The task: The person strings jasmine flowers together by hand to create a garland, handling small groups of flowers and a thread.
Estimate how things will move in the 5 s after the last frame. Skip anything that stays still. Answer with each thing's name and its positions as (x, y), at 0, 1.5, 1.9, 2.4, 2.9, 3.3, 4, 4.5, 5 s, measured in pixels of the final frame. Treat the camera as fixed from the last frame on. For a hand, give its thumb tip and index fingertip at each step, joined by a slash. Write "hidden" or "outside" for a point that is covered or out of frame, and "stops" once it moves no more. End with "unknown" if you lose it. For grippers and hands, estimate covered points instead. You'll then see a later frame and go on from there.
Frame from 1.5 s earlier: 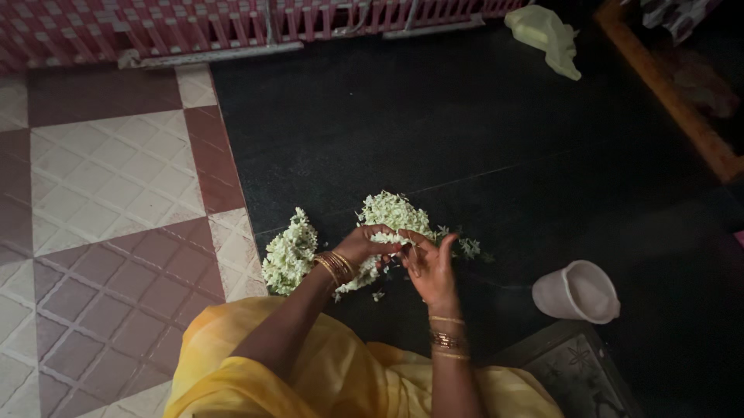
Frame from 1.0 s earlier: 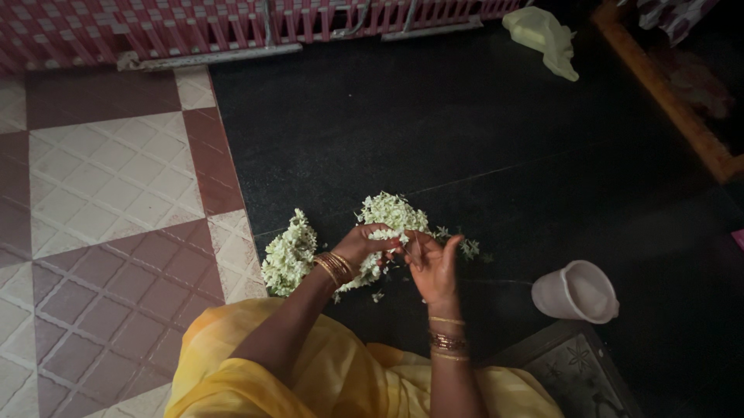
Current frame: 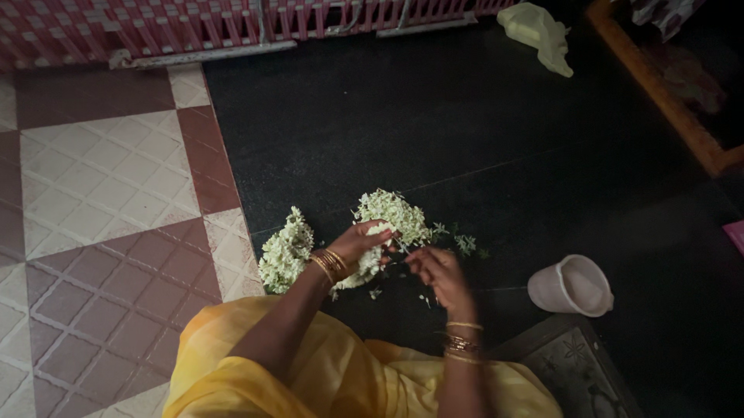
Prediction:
thin white thread: (477, 290) (471, 292) (472, 291) (468, 291) (461, 296) (458, 294) (467, 293) (466, 292) (457, 295)
left hand: (389, 235)/(387, 227) (394, 270)/(395, 272) (396, 266)/(394, 270) (393, 258)/(394, 256) (391, 241)/(389, 240) (390, 237)/(392, 235) (385, 231)/(386, 234) (388, 241)/(387, 238) (386, 234)/(385, 233)
right hand: (419, 252)/(409, 259) (428, 267)/(429, 265) (429, 266)/(428, 265) (427, 269)/(426, 266) (398, 244)/(400, 240) (393, 242)/(395, 239) (424, 303)/(428, 299) (402, 256)/(404, 249) (394, 244)/(391, 236)

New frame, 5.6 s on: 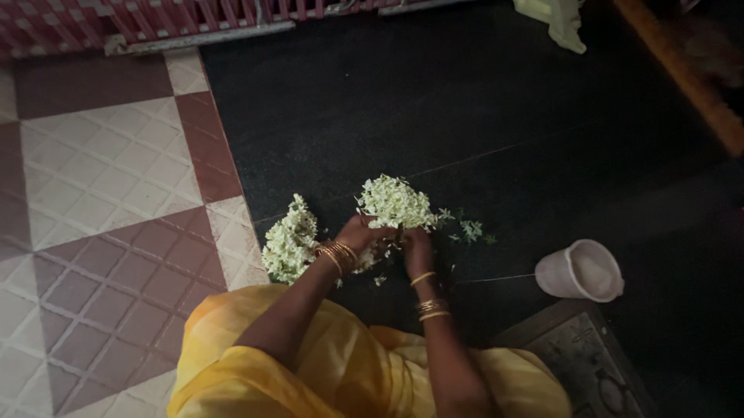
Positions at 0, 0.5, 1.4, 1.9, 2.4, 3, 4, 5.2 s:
thin white thread: (463, 281) (478, 278) (473, 279) (475, 277) (467, 278) (469, 280) (472, 278) (465, 281)
right hand: (405, 238)/(404, 236) (446, 241)/(445, 240) (434, 247)/(436, 241) (438, 241)/(439, 238) (417, 253)/(424, 253) (416, 242)/(421, 239) (428, 240)/(430, 240) (409, 233)/(412, 233)

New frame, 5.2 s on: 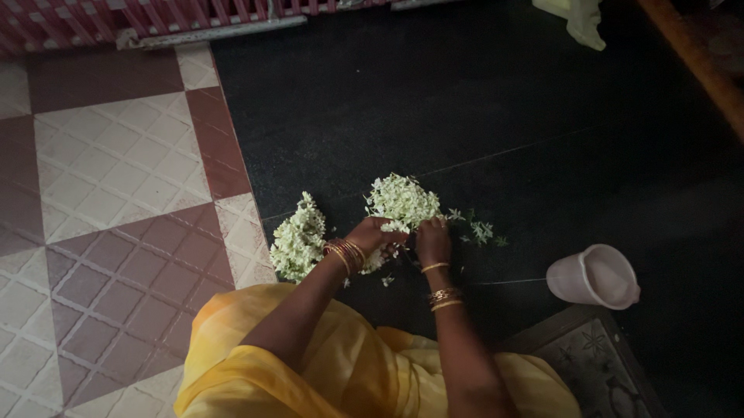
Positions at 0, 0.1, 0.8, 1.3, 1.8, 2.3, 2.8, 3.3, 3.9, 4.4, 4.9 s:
left hand: (406, 234)/(404, 239) (407, 234)/(405, 240) (407, 232)/(405, 237) (399, 223)/(394, 227) (397, 220)/(393, 221) (395, 215)/(397, 218) (397, 218)/(400, 219) (404, 232)/(405, 223) (405, 227)/(407, 221) (405, 232)/(402, 215) (399, 227)/(397, 220)
right hand: (418, 231)/(420, 231) (421, 231)/(421, 231) (418, 236)/(420, 234) (403, 229)/(406, 227) (399, 226)/(401, 221) (407, 226)/(405, 218) (401, 242)/(397, 247) (419, 230)/(413, 233) (461, 216)/(422, 234) (461, 216)/(410, 220) (435, 233)/(417, 252)

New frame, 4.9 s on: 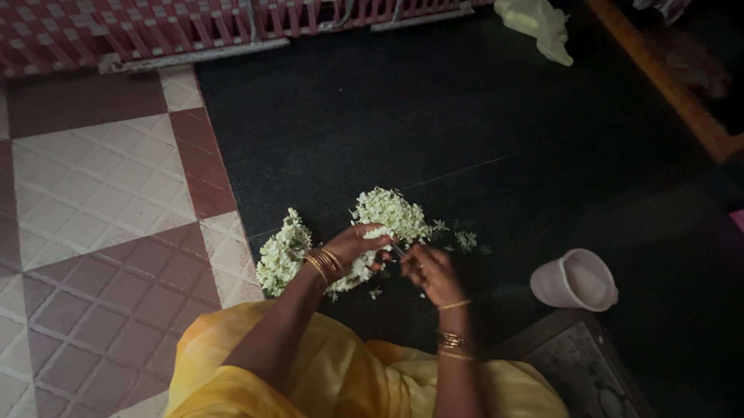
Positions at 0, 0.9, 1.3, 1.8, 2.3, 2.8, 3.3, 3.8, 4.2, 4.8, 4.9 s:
thin white thread: (471, 286) (455, 294) (448, 293) (433, 284) (454, 291) (458, 293) stops
small green leaf sprig: (485, 250) (485, 247) (477, 248) (434, 226) (393, 228) (383, 227) hidden hidden hidden hidden hidden
left hand: (385, 239)/(383, 232) (386, 243)/(379, 231) (386, 243)/(384, 244) (388, 245)/(379, 230) (381, 232)/(382, 235) (374, 223)/(377, 227) (378, 229)/(380, 229) stops
right hand: (420, 243)/(404, 262) (481, 255)/(480, 241) (475, 246)/(477, 248) (439, 224)/(441, 222) (397, 231)/(401, 226) (386, 231)/(384, 221) (387, 232)/(389, 224) (384, 232)/(384, 226) (389, 234)/(389, 222) (394, 239)/(388, 246) (377, 252)/(372, 259)

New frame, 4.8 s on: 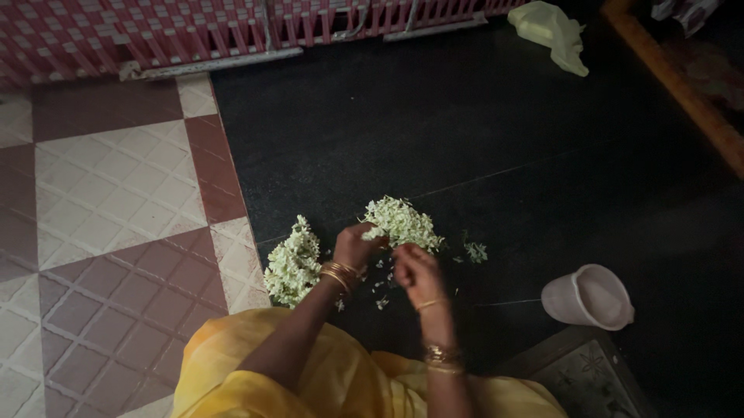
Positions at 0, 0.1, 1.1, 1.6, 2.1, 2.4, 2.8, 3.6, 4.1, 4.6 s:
white jasmine garland: (352, 276) (359, 280) (357, 283) (358, 280) (363, 280) (359, 278) (340, 286) (345, 282) stops
thin white thread: (470, 305) (471, 305) (477, 294) (476, 287) (480, 285) (485, 293) (451, 273) (476, 308) (474, 309) (468, 308)
left hand: (387, 237)/(386, 232) (389, 238)/(391, 240) (394, 250)/(398, 251) (397, 249)/(391, 236) (393, 247)/(396, 248) (390, 243)/(394, 246) (378, 232)/(376, 240) (388, 247)/(385, 252) (385, 236)/(383, 244) (383, 236)/(385, 240)
right hand: (403, 248)/(397, 256) (386, 261)/(381, 268) (426, 231)/(391, 236) (453, 236)/(400, 237) (456, 237)/(408, 258) (423, 246)/(411, 265) (471, 279)/(472, 267) (404, 244)/(414, 247) (416, 248)/(417, 243) (409, 248)/(410, 249)

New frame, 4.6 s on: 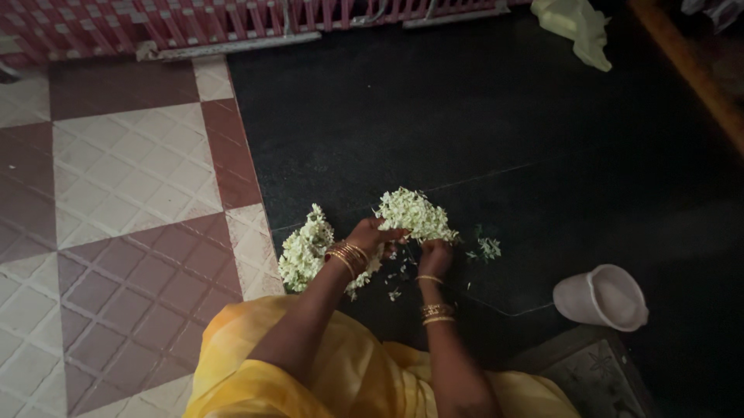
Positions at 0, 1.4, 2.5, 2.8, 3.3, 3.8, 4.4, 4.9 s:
right hand: (424, 241)/(425, 243) (407, 243)/(405, 238) (409, 226)/(409, 222) (406, 227)/(409, 222) (407, 226)/(407, 219) (409, 226)/(409, 221) (439, 232)/(435, 229) (421, 242)/(422, 243)

